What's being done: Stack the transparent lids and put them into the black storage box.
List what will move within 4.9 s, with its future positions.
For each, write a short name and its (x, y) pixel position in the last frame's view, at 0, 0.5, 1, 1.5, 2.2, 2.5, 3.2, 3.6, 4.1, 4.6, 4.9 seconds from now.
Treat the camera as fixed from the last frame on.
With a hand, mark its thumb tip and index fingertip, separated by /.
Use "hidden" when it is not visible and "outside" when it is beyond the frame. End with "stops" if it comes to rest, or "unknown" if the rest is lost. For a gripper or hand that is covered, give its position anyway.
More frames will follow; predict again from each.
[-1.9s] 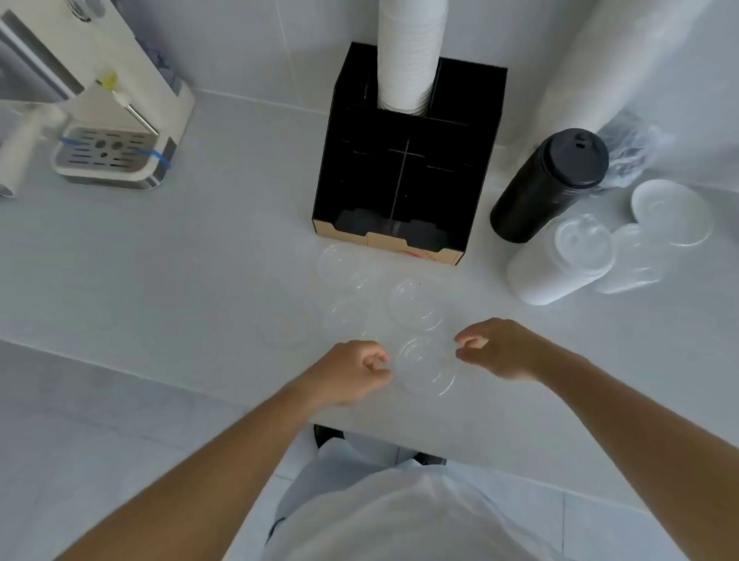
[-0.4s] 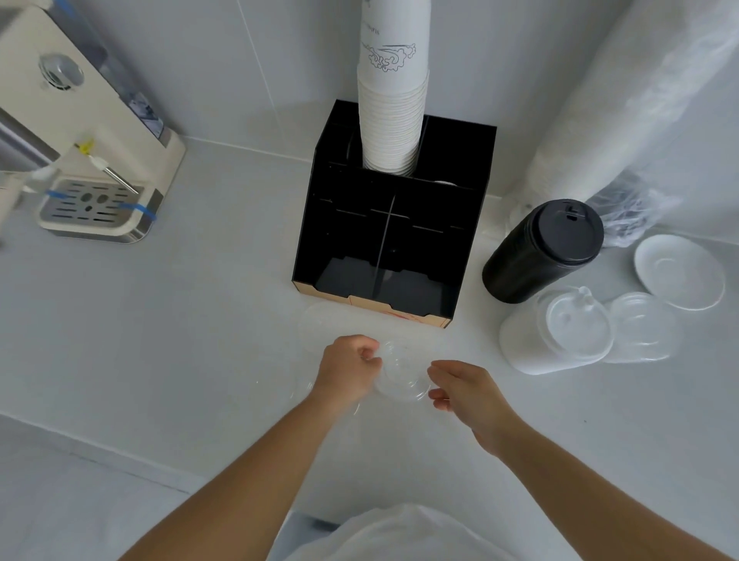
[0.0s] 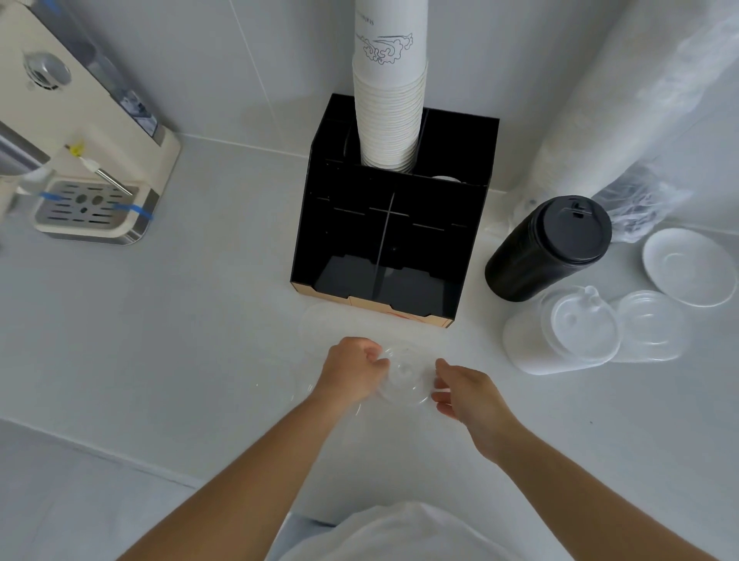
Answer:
transparent plastic lid: (406, 374) (400, 384) (348, 421) (321, 406) (310, 408) (271, 403) (256, 389) (262, 385) (293, 351) (325, 327) (327, 330)
transparent plastic lid: (333, 392) (333, 392) (333, 392) (333, 392) (327, 406) hidden hidden hidden hidden hidden hidden
left hand: (381, 360)/(382, 358) (368, 381)/(372, 365) (319, 428)/(319, 410) (302, 424)/(298, 434) (280, 427)/(283, 407) (240, 406)/(238, 395) (234, 393)/(237, 376) (234, 386)/(242, 384) (268, 347)/(275, 335) (298, 317)/(310, 310) (302, 319)/(313, 309)
right hand: (440, 362)/(429, 377) (433, 375)/(427, 380) (385, 420)/(377, 406) (357, 389)/(354, 375) (340, 398)/(340, 381) (301, 399)/(303, 384) (284, 398)/(282, 384) (286, 397)/(288, 378) (319, 361)/(326, 344) (349, 338)/(357, 325) (351, 336)/(358, 326)

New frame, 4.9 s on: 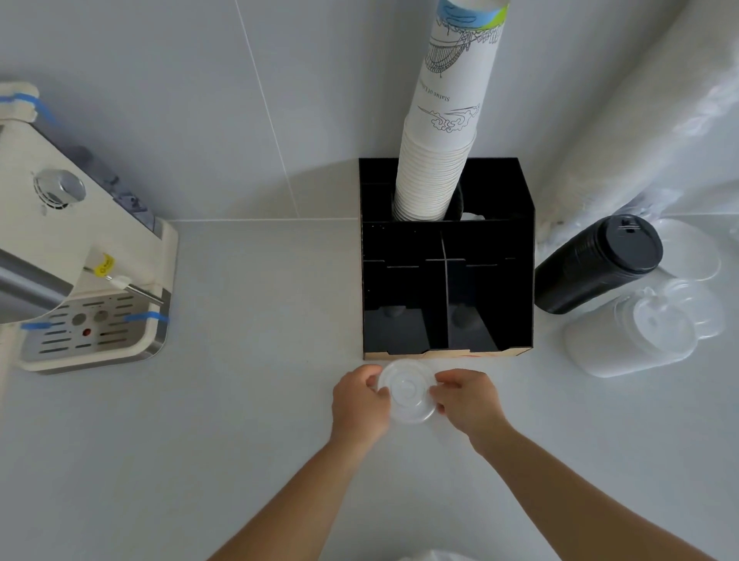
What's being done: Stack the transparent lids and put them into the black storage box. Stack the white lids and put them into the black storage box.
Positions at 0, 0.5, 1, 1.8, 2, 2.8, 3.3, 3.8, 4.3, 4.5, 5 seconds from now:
transparent plastic lid: (408, 391) (406, 398) (418, 360) (401, 316) (404, 315) (393, 317) stops
left hand: (381, 387)/(387, 374) (368, 413)/(377, 414) (387, 379)/(387, 364) (388, 310)/(403, 319) (384, 288)/(404, 306) (360, 296)/(376, 309) (342, 320)/(368, 311) (482, 358)/(500, 345) (662, 373)/(672, 366) (705, 374)/(707, 371) outside/(721, 375)
right hand: (435, 390)/(433, 377) (431, 399)/(429, 388) (445, 352)/(439, 339) (407, 287)/(406, 296) (396, 272)/(398, 286) (410, 266)/(411, 285) (504, 304)/(475, 307) (726, 377)/(675, 371) outside outside outside

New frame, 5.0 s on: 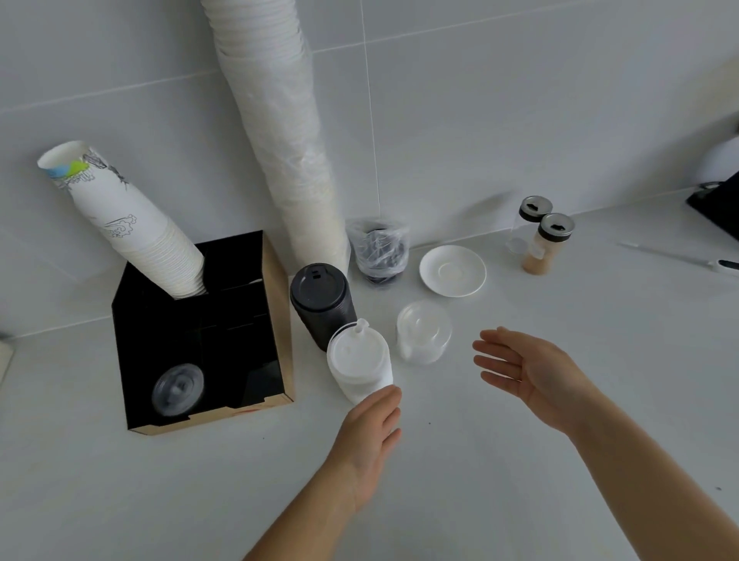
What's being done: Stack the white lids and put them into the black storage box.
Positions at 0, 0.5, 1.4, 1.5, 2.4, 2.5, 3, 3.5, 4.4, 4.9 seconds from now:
stack of translucent white lids: (424, 332) (424, 332) (425, 329) (426, 329) (447, 329) (441, 328) (382, 330) (257, 355) (149, 390) (160, 378)
left hand: (402, 395)/(402, 386) (429, 359)/(407, 358) (425, 340)/(424, 349) (426, 339)/(425, 349) (438, 335)/(416, 334) (429, 335)/(404, 331) (363, 348)/(363, 329) (215, 383)/(217, 371) (115, 419)/(125, 406) (127, 399)/(128, 389)
right hand: (496, 334)/(480, 339) (454, 308)/(451, 307) (430, 314)/(428, 313) (429, 312)/(430, 312) (462, 305)/(460, 315) (458, 303)/(456, 313) (407, 306)/(405, 314) (269, 334)/(276, 338) (138, 376)/(140, 366) (143, 376)/(151, 362)

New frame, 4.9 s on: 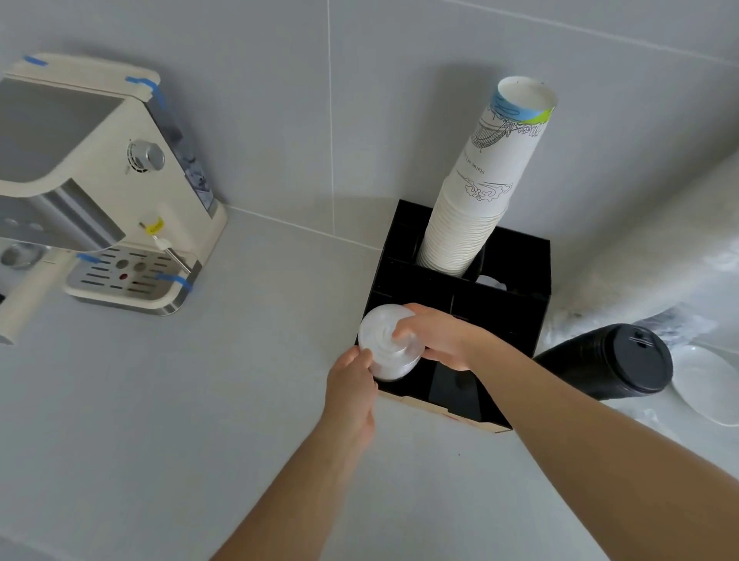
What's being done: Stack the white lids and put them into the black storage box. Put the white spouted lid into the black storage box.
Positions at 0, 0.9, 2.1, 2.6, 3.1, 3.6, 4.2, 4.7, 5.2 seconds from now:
stack of white spouted lids: (647, 414) (647, 414) (647, 414) (647, 414) (647, 414) (647, 414) (643, 457) (640, 454) (652, 480)
left hand: (373, 355)/(383, 348) (389, 359)/(375, 339) (397, 359)/(375, 349) (369, 368)/(382, 355) (488, 408)/(501, 395) (580, 432)/(581, 425) (643, 451)/(622, 433) (625, 452)/(623, 445) (626, 460)/(630, 460)
right hand: (397, 341)/(387, 320) (402, 335)/(407, 327) (458, 324)/(460, 328) (582, 361)/(545, 352) outside outside (697, 463)/(644, 424) (677, 456)/(638, 439) (716, 479)/(655, 462)

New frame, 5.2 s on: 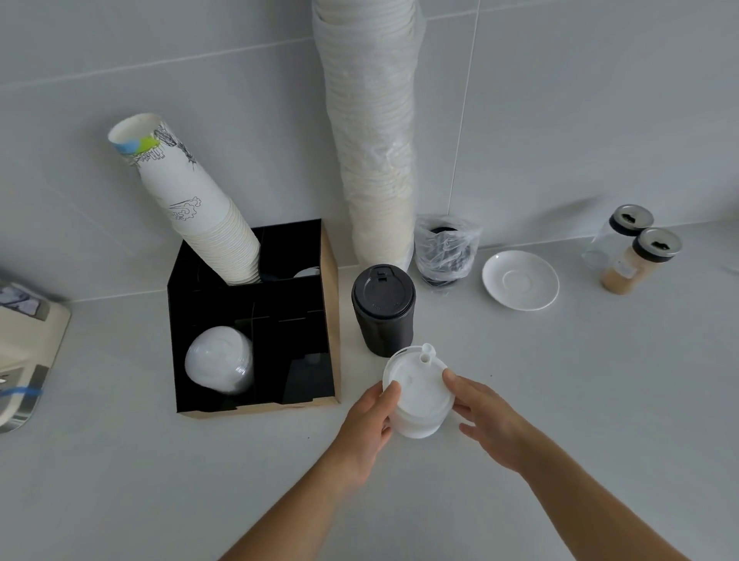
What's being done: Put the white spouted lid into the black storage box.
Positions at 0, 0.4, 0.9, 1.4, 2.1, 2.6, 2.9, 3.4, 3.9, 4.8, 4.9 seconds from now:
stack of white spouted lids: (417, 391) (395, 411) (316, 394) (246, 276) (266, 211) (280, 217) (284, 223) (292, 232) (294, 239) (301, 255) (300, 254)
left hand: (398, 383)/(407, 381) (369, 423)/(375, 389) (272, 423)/(298, 375) (163, 289)/(234, 280) (189, 234)/(239, 244) (216, 230)/(253, 241) (234, 222)/(260, 232) (249, 208)/(274, 224) (276, 229)/(284, 240) (280, 270)/(281, 269) (281, 270)/(282, 268)
right hand: (443, 369)/(422, 374) (420, 398)/(396, 396) (326, 387)/(311, 372) (234, 245)/(238, 255) (256, 177)/(265, 184) (270, 183)/(286, 181) (273, 192)/(278, 187) (282, 205)/(294, 201) (278, 220)/(301, 207) (295, 259)/(306, 251) (297, 261)/(306, 251)

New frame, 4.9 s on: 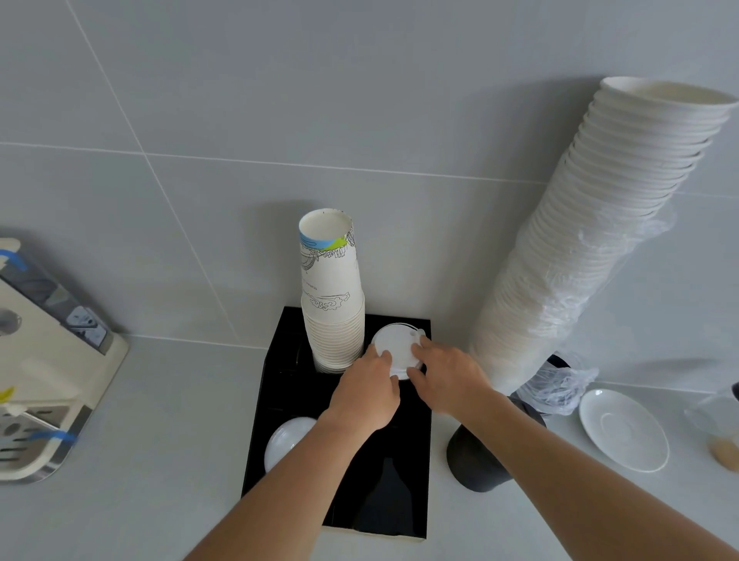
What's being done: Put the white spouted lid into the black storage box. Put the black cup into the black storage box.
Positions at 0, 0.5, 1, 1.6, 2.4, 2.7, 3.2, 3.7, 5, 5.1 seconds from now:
black lidded cup: (483, 452) (483, 452) (483, 452) (483, 452) (501, 442) (497, 439) (502, 441) (514, 443) (431, 490) (419, 482)
left hand: (392, 372)/(388, 366) (397, 371)/(387, 360) (396, 440)/(402, 433) (452, 495)/(453, 490) (493, 427)/(487, 433) (485, 422)/(483, 432) (469, 421)/(474, 454) (482, 417)/(485, 443) (381, 506)/(399, 521) (373, 499)/(387, 507)
right hand: (411, 365)/(413, 352) (420, 366)/(420, 338) (517, 392)/(509, 367) (583, 447)/(581, 442) (518, 414)/(508, 406) (516, 411)/(505, 405) (530, 418)/(517, 412) (549, 428)/(533, 415) (463, 462)/(440, 449) (446, 457)/(425, 445)

